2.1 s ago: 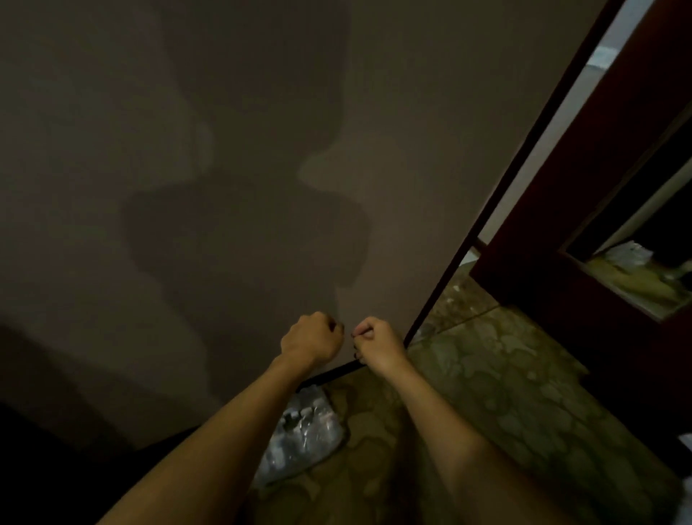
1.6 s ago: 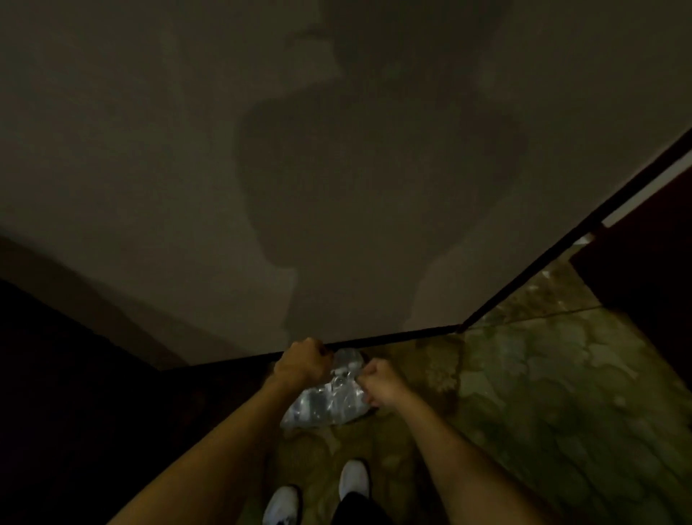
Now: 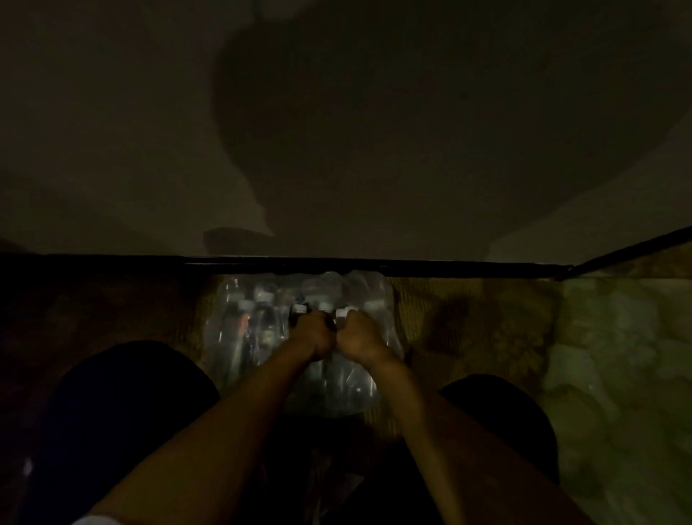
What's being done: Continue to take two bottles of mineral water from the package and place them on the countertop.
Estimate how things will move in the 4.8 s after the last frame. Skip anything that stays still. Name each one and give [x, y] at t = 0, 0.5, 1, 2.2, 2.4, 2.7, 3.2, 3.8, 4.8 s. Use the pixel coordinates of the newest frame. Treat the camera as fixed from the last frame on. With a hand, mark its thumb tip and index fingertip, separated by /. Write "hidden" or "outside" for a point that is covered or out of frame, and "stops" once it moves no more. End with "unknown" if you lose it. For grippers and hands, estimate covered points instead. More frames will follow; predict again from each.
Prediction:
clear water bottle with white cap: hidden hidden hidden [312, 274] [312, 243] [325, 17] hidden hidden hidden
clear water bottle with white cap: hidden hidden hidden [356, 289] [368, 263] [429, 120] hidden hidden hidden
left hand: [335, 328]/[332, 329] [347, 330]/[341, 324] [338, 334]/[326, 323] [335, 264]/[318, 232] [348, 224]/[327, 186] outside unknown
right hand: [340, 331]/[337, 326] [347, 330]/[354, 321] [343, 320]/[349, 313] [343, 265]/[350, 245] [352, 233]/[363, 207] [414, 38]/[423, 30] unknown

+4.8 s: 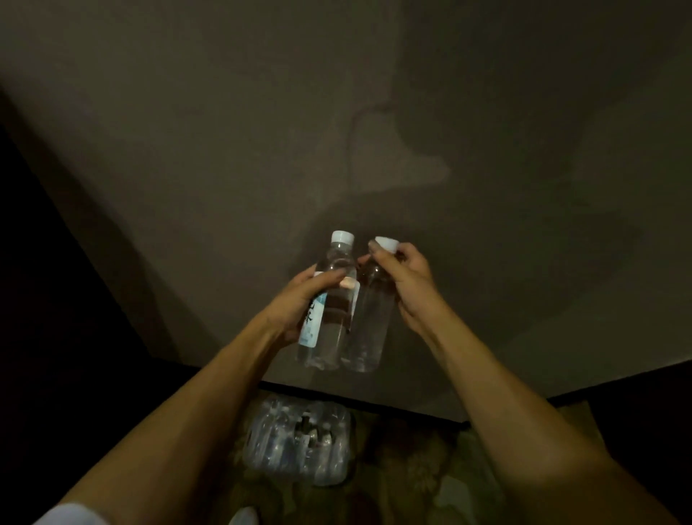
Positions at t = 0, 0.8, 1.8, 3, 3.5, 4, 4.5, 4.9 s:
clear water bottle with white cap: [328, 303] [293, 344] hidden hidden hidden hidden outside outside
clear water bottle with white cap: [371, 306] [353, 339] outside hidden hidden outside outside outside
left hand: [345, 274]/[352, 270] [333, 312]/[319, 273] unknown
right hand: [368, 247]/[373, 248] [328, 263]/[355, 261] unknown

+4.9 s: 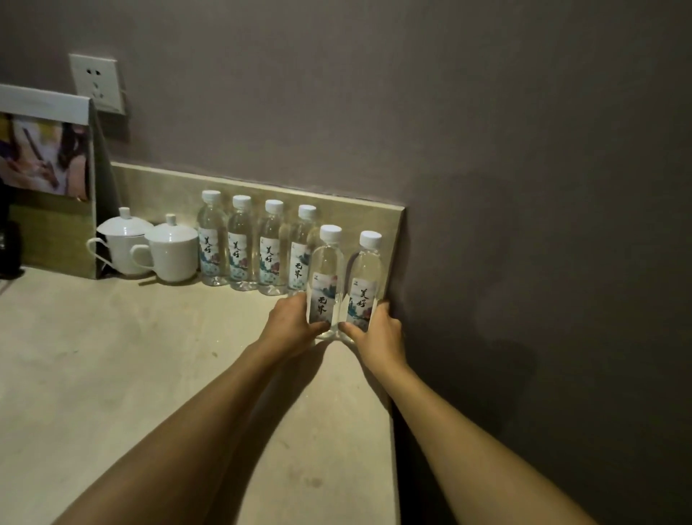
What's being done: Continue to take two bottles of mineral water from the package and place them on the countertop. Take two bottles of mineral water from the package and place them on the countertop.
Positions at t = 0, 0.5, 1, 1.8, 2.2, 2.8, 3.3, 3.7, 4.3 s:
clear water bottle with white cap: [325, 281] [324, 266] [324, 263] [330, 258] [332, 258] [331, 257] [331, 254] [332, 256] [365, 274]
clear water bottle with white cap: [362, 286] [356, 269] [356, 268] [360, 261] [362, 261] [361, 260] [360, 258] [364, 261] [397, 278]
left hand: [331, 324]/[320, 303] [329, 306]/[317, 292] [338, 303]/[315, 303] [337, 292]/[325, 293] [337, 292]/[330, 292] [339, 294]/[332, 293] [339, 293]/[330, 295] [352, 300]/[332, 307] [533, 317]/[508, 338]
right hand: [342, 323]/[368, 309] [338, 304]/[366, 297] [346, 305]/[368, 295] [352, 296]/[371, 294] [354, 295]/[376, 289] [355, 295]/[375, 291] [354, 295]/[376, 287] [355, 300]/[380, 292] [578, 357]/[568, 340]

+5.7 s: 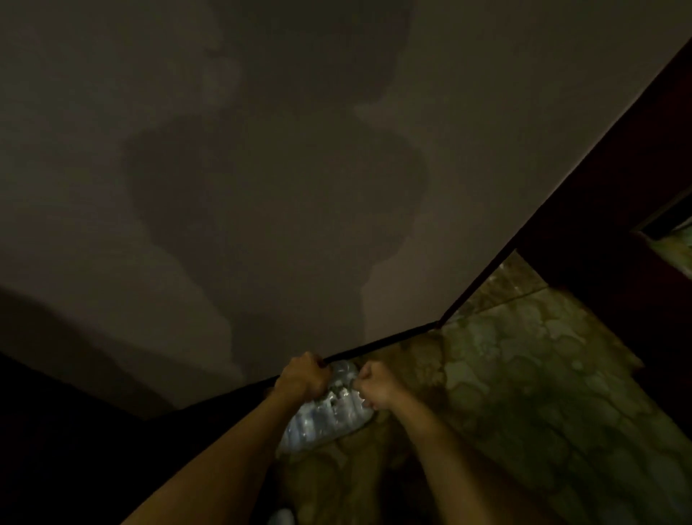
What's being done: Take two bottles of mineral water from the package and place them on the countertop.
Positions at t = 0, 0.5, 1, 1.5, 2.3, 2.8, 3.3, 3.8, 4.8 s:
clear water bottle with white cap: hidden hidden hidden hidden hidden hidden hidden [315, 393] [320, 379]
left hand: [332, 364]/[329, 382] [352, 366]/[350, 379] [348, 380]/[348, 388] [332, 390]/[338, 398] [332, 393]/[315, 384] [320, 393]/[299, 384] [318, 396]/[307, 383] [323, 400]/[319, 386] [329, 377]/[318, 367]
right hand: [357, 381]/[358, 385] [366, 369]/[370, 374] [365, 383]/[359, 387] [339, 387]/[336, 392] [323, 386]/[321, 385] [318, 381]/[319, 385] [316, 381]/[322, 390] [314, 379]/[318, 387] [330, 369]/[329, 373]

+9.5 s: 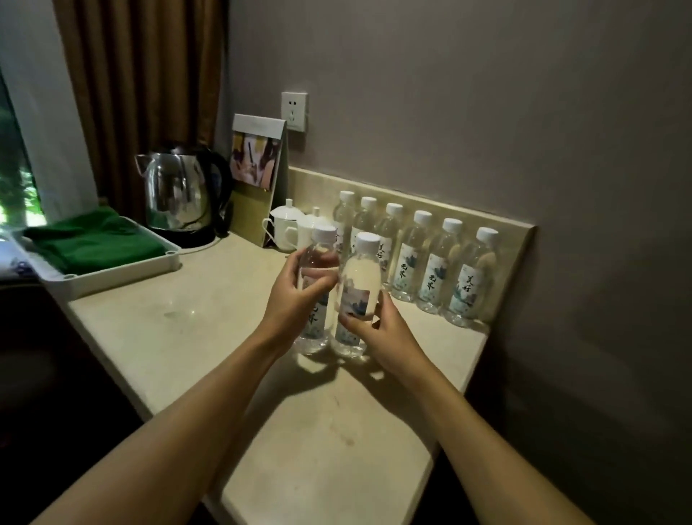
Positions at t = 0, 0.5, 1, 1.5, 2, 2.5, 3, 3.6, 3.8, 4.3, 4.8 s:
clear water bottle with white cap: [316, 290] [316, 251] [324, 247] [324, 247] [335, 243] [340, 242] stops
clear water bottle with white cap: [357, 296] [347, 260] [355, 255] [354, 255] [362, 251] stops
left hand: [339, 277]/[322, 250] [333, 256]/[322, 221] [329, 273]/[326, 235] [326, 274]/[320, 260] [335, 267]/[327, 255] [338, 265]/[331, 258] stops
right hand: [339, 315]/[357, 286] [319, 276]/[355, 255] [320, 274]/[363, 268] [333, 278]/[361, 274] [341, 274]/[363, 273] stops

